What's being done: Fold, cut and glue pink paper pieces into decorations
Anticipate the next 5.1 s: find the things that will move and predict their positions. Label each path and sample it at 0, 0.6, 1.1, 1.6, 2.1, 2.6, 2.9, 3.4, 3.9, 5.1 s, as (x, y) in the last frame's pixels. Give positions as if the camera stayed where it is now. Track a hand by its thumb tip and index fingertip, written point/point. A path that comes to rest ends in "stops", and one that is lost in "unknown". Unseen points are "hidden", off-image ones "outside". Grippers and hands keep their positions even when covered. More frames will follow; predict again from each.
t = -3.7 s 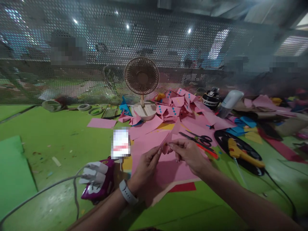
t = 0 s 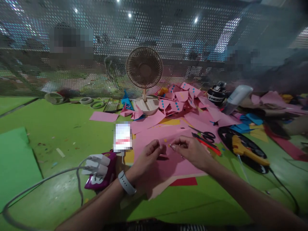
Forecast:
folded pink paper piece: (171, 141) (171, 141) (171, 141) (171, 141) (171, 142) (171, 148) (169, 151) (170, 149) (169, 146) (172, 138)
left hand: (167, 146)/(163, 152) (167, 147)/(164, 152) (167, 148)/(166, 153) (167, 149)/(166, 154) (168, 150)/(166, 153) (169, 149)/(165, 156) (167, 148)/(163, 157) (167, 148)/(164, 156) (167, 148)/(166, 152) (163, 143)/(159, 145)
right hand: (172, 147)/(170, 147) (171, 146)/(168, 146) (173, 147)/(169, 148) (173, 148)/(169, 149) (172, 150)/(170, 151) (173, 140)/(172, 137) (169, 141)/(172, 145) (171, 139)/(174, 143) (170, 137)/(174, 142) (249, 153)/(248, 144)

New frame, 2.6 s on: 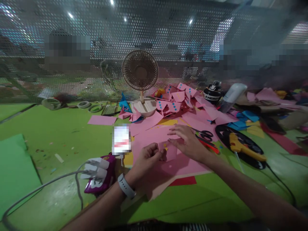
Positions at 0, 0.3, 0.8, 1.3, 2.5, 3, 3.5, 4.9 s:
folded pink paper piece: (169, 149) (167, 152) (167, 149) (167, 146) (170, 138) (171, 138) (170, 137) (169, 139)
yellow hot glue gun: (243, 148) (243, 148) (243, 148) (243, 148) (241, 144) (246, 137) (186, 155) (177, 165)
left hand: (167, 150)/(163, 156) (165, 149)/(162, 157) (165, 149)/(163, 157) (165, 149)/(164, 152) (162, 144)/(158, 146) (162, 145)/(159, 147) (162, 144)/(159, 147) (163, 145)/(162, 147)
right hand: (171, 140)/(170, 138) (167, 141)/(171, 145) (168, 139)/(172, 144) (168, 138)/(172, 143) (247, 150)/(245, 141) (236, 145)/(231, 146) (184, 162)/(185, 165) (189, 168)/(183, 167)

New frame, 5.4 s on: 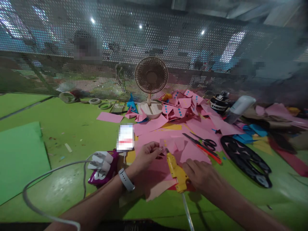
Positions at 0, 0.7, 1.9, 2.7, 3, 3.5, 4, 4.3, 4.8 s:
folded pink paper piece: (172, 144) (172, 143) (173, 148) (169, 147) (171, 147) (172, 150) (170, 150) (169, 146) (170, 146)
yellow hot glue gun: (177, 171) (234, 154) hidden (247, 167) stops
tiny yellow paper dot: hidden hidden hidden hidden hidden hidden hidden (173, 141) (169, 153)
right hand: (188, 169)/(184, 168) (241, 164)/(239, 155) (163, 130)/(163, 130) (168, 124)/(167, 127) (175, 130)/(175, 133) (162, 135)/(163, 136) (167, 129)/(166, 131) (175, 142)/(175, 144) (171, 152)/(169, 154)

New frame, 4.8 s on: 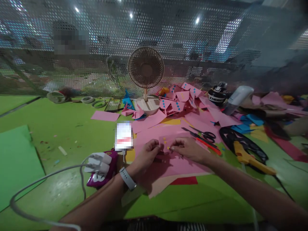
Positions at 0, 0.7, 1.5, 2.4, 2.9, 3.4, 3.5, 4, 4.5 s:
folded pink paper piece: (169, 142) (170, 140) (170, 140) (169, 138) (170, 141) (166, 145) (167, 145) (166, 141) (166, 135)
left hand: (166, 145)/(162, 147) (168, 146)/(164, 146) (167, 146)/(163, 146) (168, 146)/(163, 145) (168, 147)/(163, 146) (168, 148)/(163, 149) (168, 148)/(163, 149) (165, 143)/(163, 146) (152, 137)/(147, 128)
right hand: (171, 148)/(170, 150) (170, 146)/(167, 148) (171, 147)/(169, 149) (172, 145)/(168, 144) (176, 133)/(174, 126) (171, 135)/(170, 136) (172, 135)/(172, 135) (177, 134)/(178, 139) (181, 133)/(180, 133)

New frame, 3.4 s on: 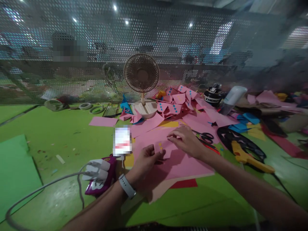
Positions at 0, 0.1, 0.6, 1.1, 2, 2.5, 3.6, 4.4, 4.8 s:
folded pink paper piece: (165, 148) (165, 148) (164, 144) (164, 139) (151, 147) (148, 143) (151, 145) (146, 145) (146, 145)
yellow hot glue gun: (246, 158) (246, 158) (246, 158) (246, 158) (246, 158) hidden (244, 144) (174, 160) (172, 160)
left hand: (167, 151)/(162, 153) (166, 151)/(162, 153) (163, 147)/(161, 150) (150, 141)/(145, 132) (160, 148)/(159, 150) (160, 148)/(157, 149) (163, 147)/(162, 148) (158, 146)/(161, 147) (159, 147)/(162, 146)
right hand: (169, 138)/(168, 139) (170, 138)/(170, 138) (174, 137)/(176, 142) (179, 136)/(178, 136) (181, 133)/(179, 133) (219, 142)/(220, 144) (241, 151)/(242, 146) (184, 163)/(175, 156) (183, 160)/(174, 155)

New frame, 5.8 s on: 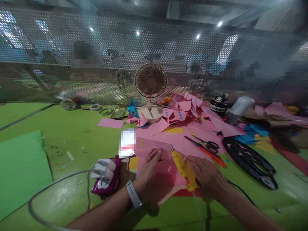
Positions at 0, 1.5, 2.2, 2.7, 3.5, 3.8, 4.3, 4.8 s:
yellow hot glue gun: (184, 169) (193, 154) (196, 156) (195, 155) (191, 155) stops
right hand: (194, 168)/(186, 162) (188, 159)/(185, 168) (187, 165)/(186, 170) (185, 165)/(182, 166) (183, 165)/(186, 171) (182, 163)/(187, 169) (182, 165)/(186, 170) (185, 167)/(181, 168)

